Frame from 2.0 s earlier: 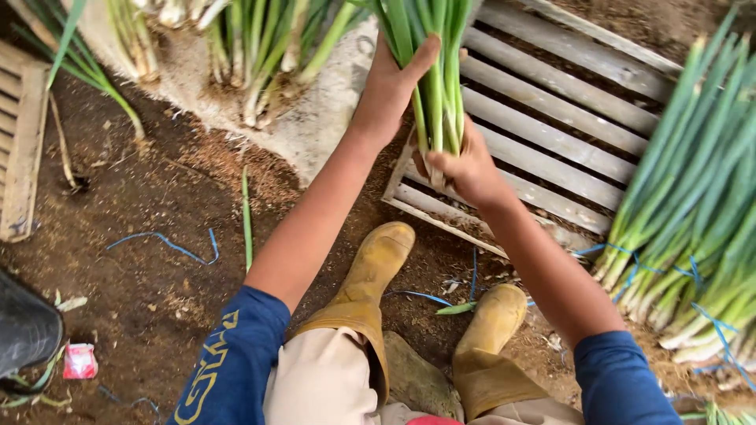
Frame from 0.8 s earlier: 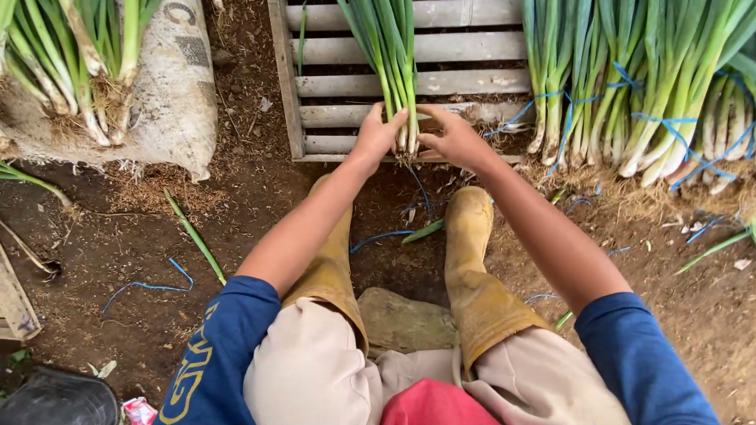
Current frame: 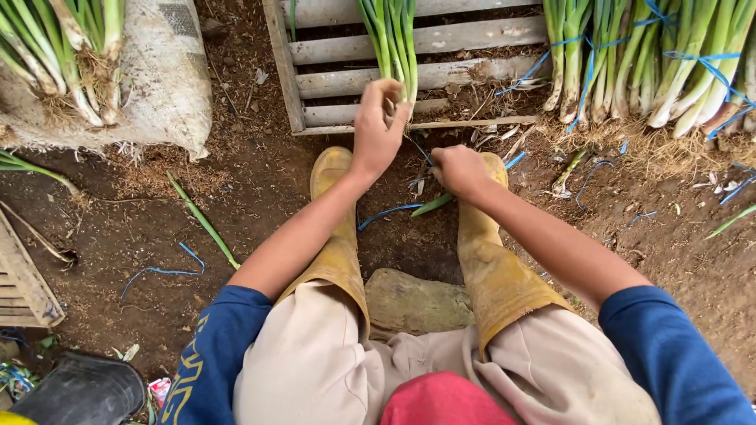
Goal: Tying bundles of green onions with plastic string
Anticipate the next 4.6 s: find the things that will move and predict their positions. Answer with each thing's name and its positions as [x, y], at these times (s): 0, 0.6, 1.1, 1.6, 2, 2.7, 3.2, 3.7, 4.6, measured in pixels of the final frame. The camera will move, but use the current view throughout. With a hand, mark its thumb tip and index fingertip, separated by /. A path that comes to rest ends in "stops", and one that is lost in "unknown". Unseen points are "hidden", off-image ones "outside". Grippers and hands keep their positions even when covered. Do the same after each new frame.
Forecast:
bunch of green onions: [392, 35] [392, 35] [392, 35] [392, 35] [392, 35] [390, 28] [376, 28] [365, 47] [400, 24]
blue plastic string: [421, 150] [434, 146] [410, 86] [387, 59] [397, 58] [399, 63] [386, 72] [387, 110] [398, 81]
left hand: [406, 107]/[404, 92] [435, 142]/[434, 141] [368, 76]/[370, 83] [359, 65]/[349, 65] [372, 48]/[367, 54] [376, 58]/[381, 71] [376, 59]/[383, 69] [391, 92]/[391, 90] [381, 68]/[371, 38]
right hand: [433, 172]/[437, 170] [432, 154]/[433, 155] [461, 92]/[456, 98] [423, 46]/[422, 50] [419, 53]/[416, 56] [414, 67]/[410, 63] [399, 84]/[386, 66] [398, 97]/[386, 86] [407, 80]/[414, 90]

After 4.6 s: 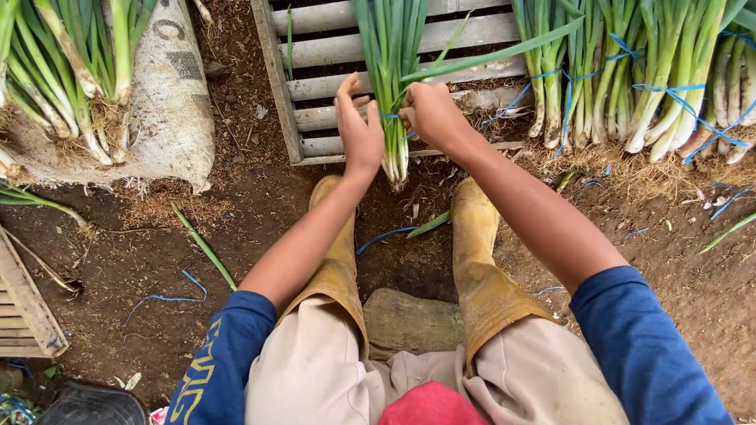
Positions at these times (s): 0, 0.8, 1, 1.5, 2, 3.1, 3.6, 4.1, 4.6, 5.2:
blue plastic string: [391, 116] [410, 112] [411, 99] [400, 100] [398, 86] [402, 82] [412, 97] [403, 110] [398, 110] [396, 110]
left hand: [374, 104]/[364, 78] [409, 117]/[413, 111] [403, 106]/[406, 103] [394, 99]/[399, 95] [394, 93]/[399, 89] [402, 100]/[404, 106] [404, 102]/[409, 109] [397, 101]/[403, 106] [386, 100]/[397, 95] [392, 108]/[397, 101]
right hand: [399, 114]/[406, 123] [414, 113]/[415, 115] [435, 87]/[433, 81] [407, 105]/[404, 103] [403, 107]/[402, 104] [400, 93]/[400, 89] [416, 91]/[412, 95] [410, 117]/[405, 119] [409, 105]/[411, 108] [400, 106]/[402, 110]

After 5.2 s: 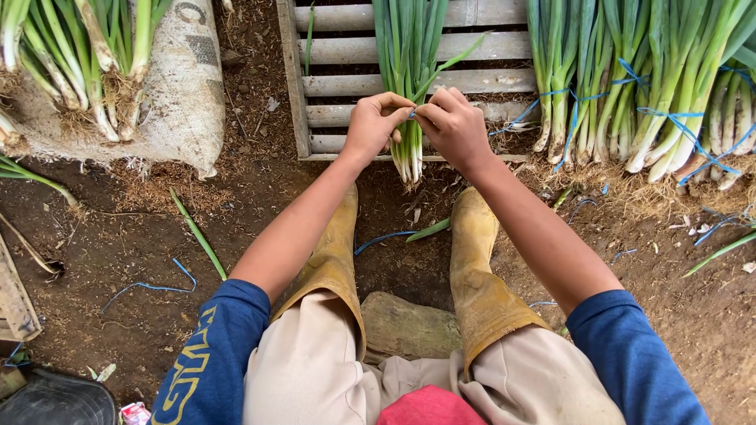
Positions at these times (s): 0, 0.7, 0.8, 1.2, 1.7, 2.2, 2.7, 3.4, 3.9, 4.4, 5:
left hand: [407, 112]/[413, 106] [393, 111]/[401, 112] [393, 111]/[400, 112] [379, 102]/[383, 100] [387, 111]/[391, 116] [378, 113]/[387, 117] [393, 116]/[396, 116] [408, 117]/[393, 126] stops
right hand: [417, 111]/[419, 114] [416, 114]/[413, 112] [418, 112]/[414, 110] [438, 104]/[435, 108] [440, 93]/[439, 98] [435, 105]/[436, 109] [431, 116]/[436, 118] [426, 116]/[434, 124] stops

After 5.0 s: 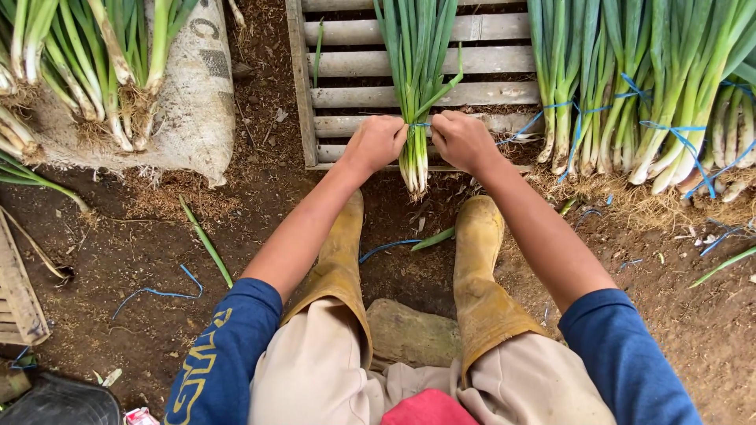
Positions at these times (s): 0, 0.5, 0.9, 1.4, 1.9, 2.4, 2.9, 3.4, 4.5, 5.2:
blue plastic string: [419, 124] [417, 121] [416, 124] [412, 124] [410, 124] [410, 122] [413, 125] [422, 114] [428, 121] [433, 116]
left hand: [408, 126]/[394, 139] [405, 123]/[395, 143] [405, 124]/[395, 143] [406, 124]/[396, 141] [405, 124]/[397, 142] [405, 131]/[399, 132] [415, 107]/[419, 106] [415, 124]/[419, 122] [422, 122]/[420, 123] [421, 120]/[416, 117]
right hand: [429, 129]/[437, 135] [445, 135]/[446, 128] [430, 131]/[430, 129] [419, 122]/[413, 119] [420, 125]/[410, 119] [418, 122]/[413, 115] [419, 122]/[413, 116] [425, 119]/[420, 117] [430, 119]/[426, 118] [425, 120]/[427, 114]

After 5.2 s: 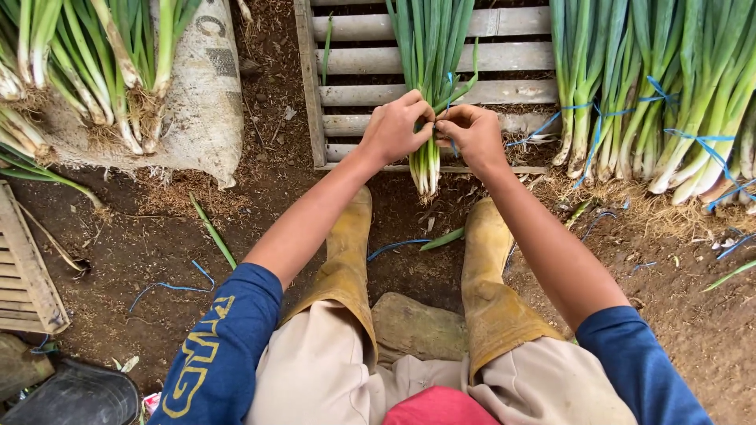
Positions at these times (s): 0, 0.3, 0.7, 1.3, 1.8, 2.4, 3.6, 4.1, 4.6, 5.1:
bunch of green onions: [430, 65] [430, 65] [430, 65] [430, 65] [430, 65] [430, 65] [430, 65] [436, 81] [560, 60] outside
blue plastic string: [444, 120] [443, 117] [438, 112] [432, 121] [441, 142] [441, 121] [440, 123] [449, 135] [558, 161] outside
left hand: [432, 125]/[426, 121] [432, 124]/[426, 122] [431, 123]/[425, 121] [427, 117]/[437, 114] [430, 119]/[435, 119] [418, 130]/[418, 131] [415, 126]/[417, 127] [446, 113]/[425, 101] [564, 141]/[558, 119] outside
right hand: [436, 124]/[438, 118] [438, 125]/[438, 119] [439, 120]/[436, 117] [437, 120]/[439, 126] [439, 125]/[439, 130] [444, 126]/[448, 128] [454, 126]/[457, 124] [427, 162]/[444, 130] [538, 224]/[589, 174] [678, 352]/outside

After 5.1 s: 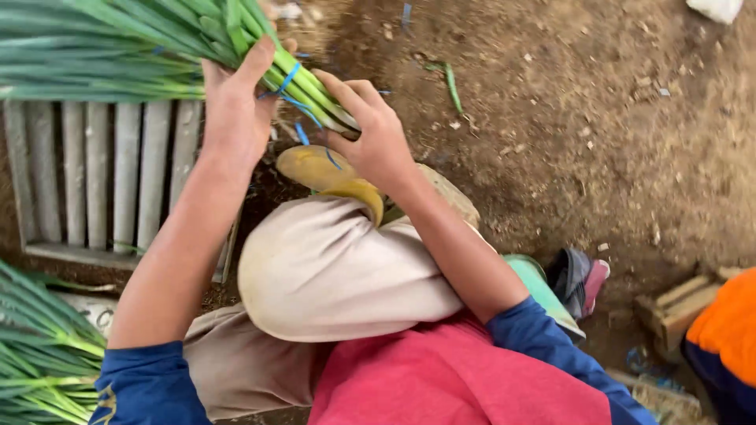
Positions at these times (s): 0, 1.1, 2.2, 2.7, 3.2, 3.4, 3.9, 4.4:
bunch of green onions: [219, 29] [203, 33] [209, 14] outside stops
blue plastic string: [289, 80] [306, 76] [174, 14] hidden hidden hidden hidden hidden
left hand: [271, 38]/[249, 29] [254, 34]/[235, 42] [175, 63]/[110, 39] [163, 177]/[156, 167] unknown
right hand: [326, 133]/[318, 70] [358, 113]/[359, 88] [262, 54]/[265, 13] outside [257, 21]/outside [291, 72]/[286, 43] [222, 215]/[212, 208] [198, 265]/[191, 268]

